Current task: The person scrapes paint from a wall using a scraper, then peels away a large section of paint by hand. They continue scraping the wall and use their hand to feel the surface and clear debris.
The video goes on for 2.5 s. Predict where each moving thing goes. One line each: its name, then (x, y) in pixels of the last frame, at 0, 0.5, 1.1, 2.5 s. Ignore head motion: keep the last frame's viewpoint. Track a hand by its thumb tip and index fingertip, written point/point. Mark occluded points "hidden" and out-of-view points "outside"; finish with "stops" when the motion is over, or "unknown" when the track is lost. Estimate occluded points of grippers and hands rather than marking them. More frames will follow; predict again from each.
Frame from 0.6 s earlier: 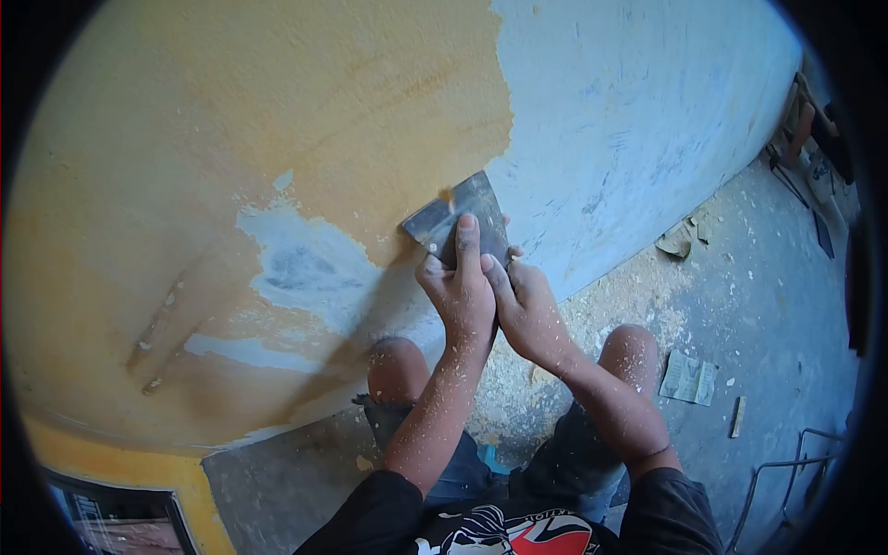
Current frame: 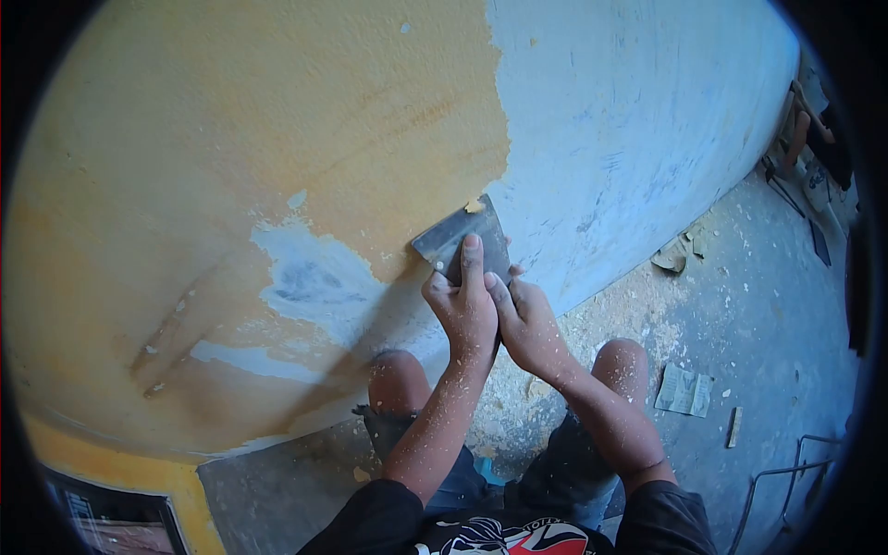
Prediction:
wide metal paint scraper: (463, 241) (460, 201) (473, 208) (410, 325)
left hand: (472, 238)/(490, 238) (474, 204)/(490, 204) (482, 201)/(498, 204) (415, 316)/(428, 319)
right hand: (487, 279)/(497, 310) (490, 251)/(494, 281) (501, 243)/(502, 269) (443, 361)/(438, 389)

